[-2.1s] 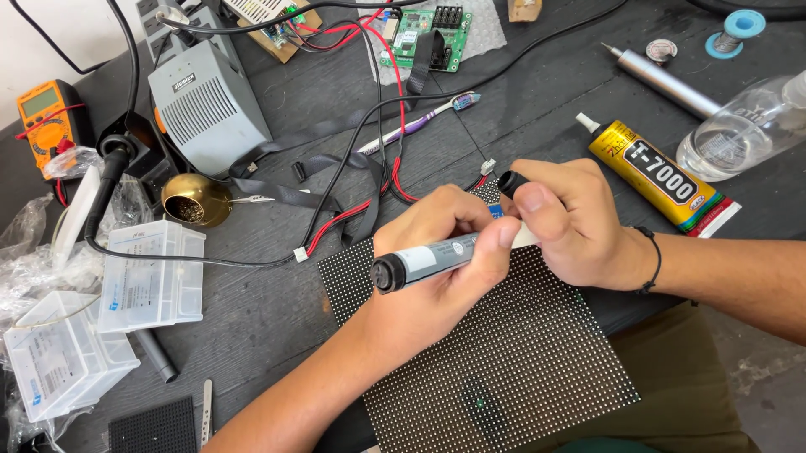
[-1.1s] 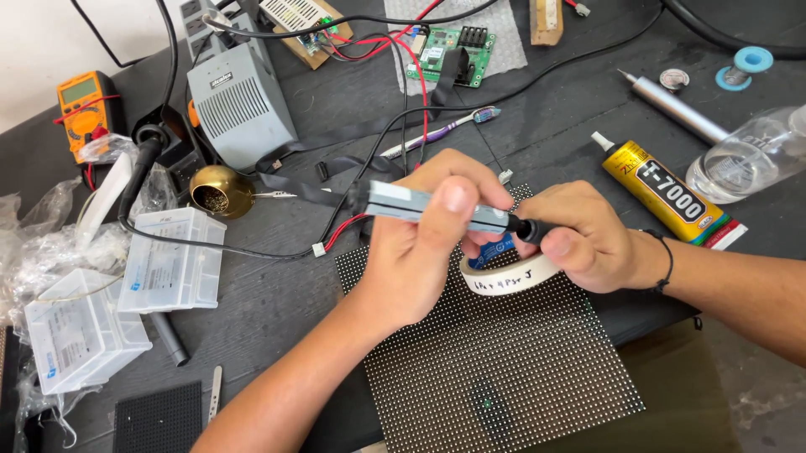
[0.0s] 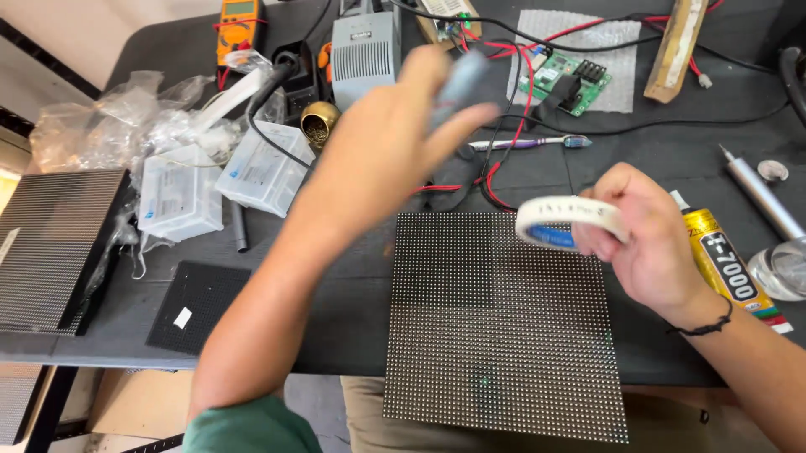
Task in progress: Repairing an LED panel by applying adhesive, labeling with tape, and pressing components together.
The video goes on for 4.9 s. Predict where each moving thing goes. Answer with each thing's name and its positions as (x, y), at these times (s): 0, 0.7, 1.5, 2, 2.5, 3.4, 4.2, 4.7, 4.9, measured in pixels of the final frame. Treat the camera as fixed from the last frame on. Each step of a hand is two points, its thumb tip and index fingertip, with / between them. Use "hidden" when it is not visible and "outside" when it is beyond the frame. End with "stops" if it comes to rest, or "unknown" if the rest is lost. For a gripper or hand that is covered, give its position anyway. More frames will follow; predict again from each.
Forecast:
grey marker pen: (458, 86) (352, 194) (299, 248) stops
roll of masking tape: (569, 224) (529, 210) (490, 215) (488, 218) (485, 219) (482, 222) (485, 232) (530, 191) (530, 191)
handwritten masking tape label: (570, 210) (513, 215) (486, 235) (484, 237) (485, 238) (485, 240) (487, 250) (483, 222) (484, 221)
left hand: (489, 119)/(442, 89) (380, 207)/(377, 188) (481, 253)/(462, 210) (477, 254)/(456, 208) (473, 254)/(451, 221) (472, 256)/(448, 218) (458, 219)/(452, 219) (448, 223)/(437, 223) (446, 218)/(437, 221)
right hand: (612, 204)/(607, 218) (536, 252)/(542, 232) (514, 263)/(519, 243) (518, 268)/(522, 243) (517, 270)/(522, 248) (520, 272)/(527, 250) (520, 279)/(525, 255) (532, 223)/(526, 195) (529, 225)/(521, 209)

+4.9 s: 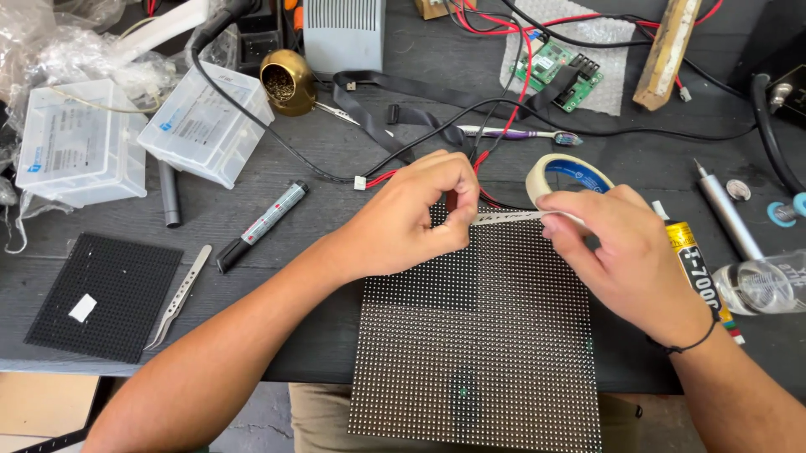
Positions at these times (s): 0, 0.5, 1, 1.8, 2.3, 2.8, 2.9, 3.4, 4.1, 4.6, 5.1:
roll of masking tape: (570, 189) (560, 209) (544, 227) (614, 163) (610, 182) stops
handwritten masking tape label: (506, 218) (507, 235) (499, 223) (483, 200) (449, 235) (454, 254) (454, 254) (436, 253) (429, 256) (453, 248) (453, 248)
left hand: (469, 211)/(460, 214) (523, 256)/(521, 199) (512, 233)/(515, 233) (488, 184)/(487, 186) (464, 234)/(464, 200) (453, 263)/(458, 206) (455, 263)/(460, 205) (420, 263)/(387, 220) (392, 263)/(362, 236) (441, 176)/(412, 181) outside
right hand: (549, 225)/(543, 207) (534, 237)/(534, 229) (522, 244)/(522, 239) (607, 180)/(606, 151) (527, 229)/(526, 210) (462, 326)/(455, 264) (460, 329)/(453, 266) (462, 328)/(459, 271) (465, 326)/(457, 276) (612, 298)/(596, 258) outside

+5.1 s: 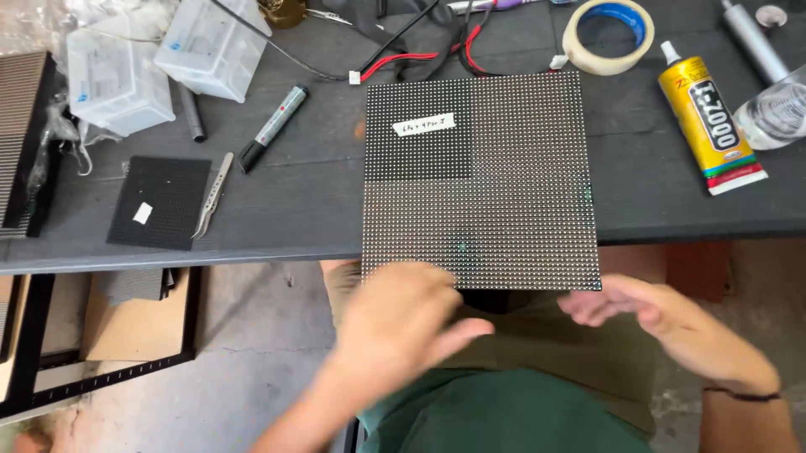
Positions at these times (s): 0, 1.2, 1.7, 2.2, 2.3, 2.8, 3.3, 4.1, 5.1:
square black LED panel: (475, 179) (459, 173) (453, 172) (444, 176) (444, 178) (439, 165) (414, 149) (406, 169) (406, 169)
left hand: (489, 328)/(454, 293) (413, 261)/(448, 190) (408, 263)/(445, 181) (387, 259)/(434, 181) (387, 261)/(432, 179) (382, 264)/(410, 166) (331, 217)/(361, 156) (473, 151)/(489, 87) (480, 167)/(483, 97)
right hand: (649, 310)/(576, 285) (596, 277)/(552, 255) (555, 276)/(561, 242) (552, 270)/(562, 215) (546, 276)/(558, 220) (493, 300)/(515, 244) (485, 314)/(475, 280) (474, 216)/(476, 202) (475, 224)/(475, 208)

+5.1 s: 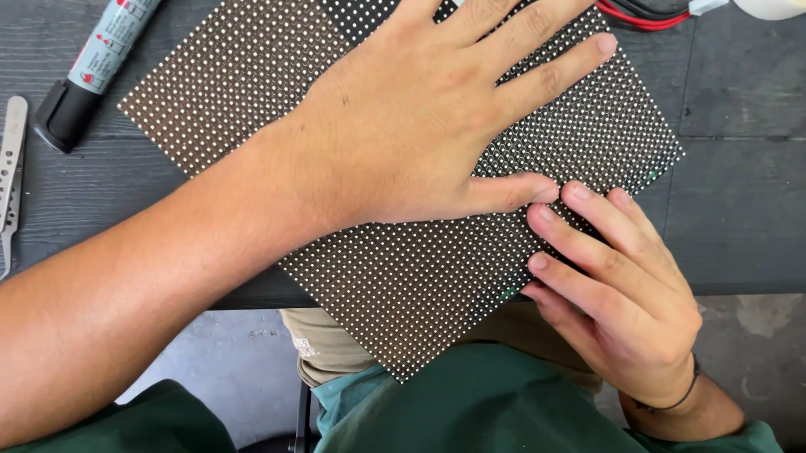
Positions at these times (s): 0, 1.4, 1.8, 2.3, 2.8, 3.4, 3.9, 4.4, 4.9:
left hand: (559, 188)/(609, 38) (558, 186)/(597, 42) stops
right hand: (528, 284)/(535, 260) (524, 279)/(531, 261) (525, 279)/(531, 260) (522, 277)/(531, 257) (517, 284)/(530, 258) (516, 279)/(529, 258) (512, 288)/(529, 260) (508, 281)/(526, 260) (505, 292)/(528, 261)

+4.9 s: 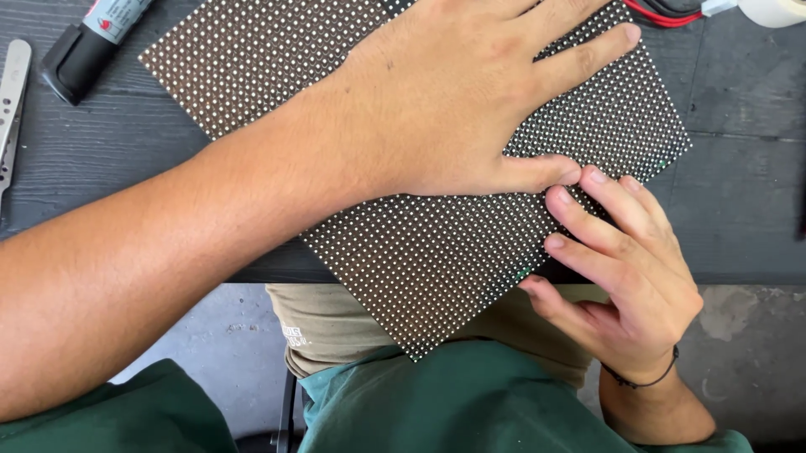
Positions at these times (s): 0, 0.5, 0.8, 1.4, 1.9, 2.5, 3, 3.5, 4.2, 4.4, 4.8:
right hand: (525, 277)/(550, 246) (529, 271)/(553, 244) (530, 268)/(556, 244) (529, 276)/(555, 244) (532, 275)/(558, 247) (531, 274)/(560, 245) (537, 271)/(560, 248) (544, 267)/(561, 247) (557, 260)/(564, 245) stops

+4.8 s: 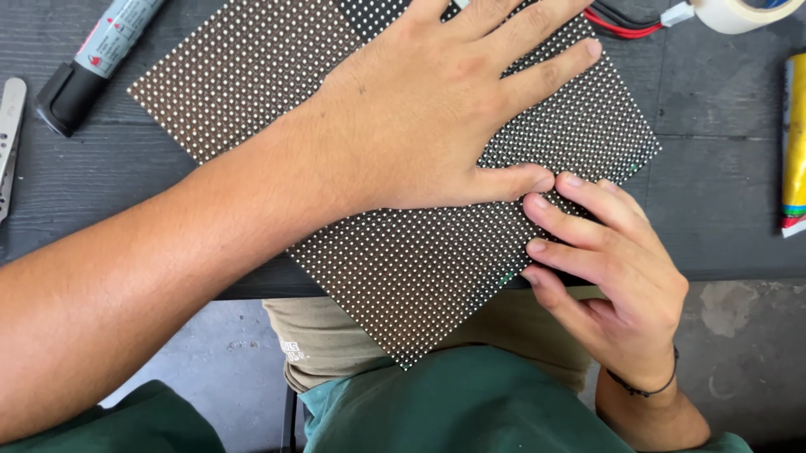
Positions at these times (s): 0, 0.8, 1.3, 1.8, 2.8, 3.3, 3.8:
square black LED panel: (398, 128) (398, 128) (398, 128) (398, 128) (398, 128) (428, 116) (431, 103)
left hand: (553, 179)/(593, 46) (556, 178)/(598, 45) (553, 176)/(593, 44) (552, 176)/(595, 45) (554, 179)/(597, 44) (609, 174)/(650, 24) (628, 163)/(670, 16)
right hand: (529, 265)/(535, 252) (530, 263)/(535, 250) (523, 265)/(534, 247) (529, 265)/(535, 249) (535, 259)/(537, 248) (693, 240)/(713, 223) (700, 148)/(723, 129)

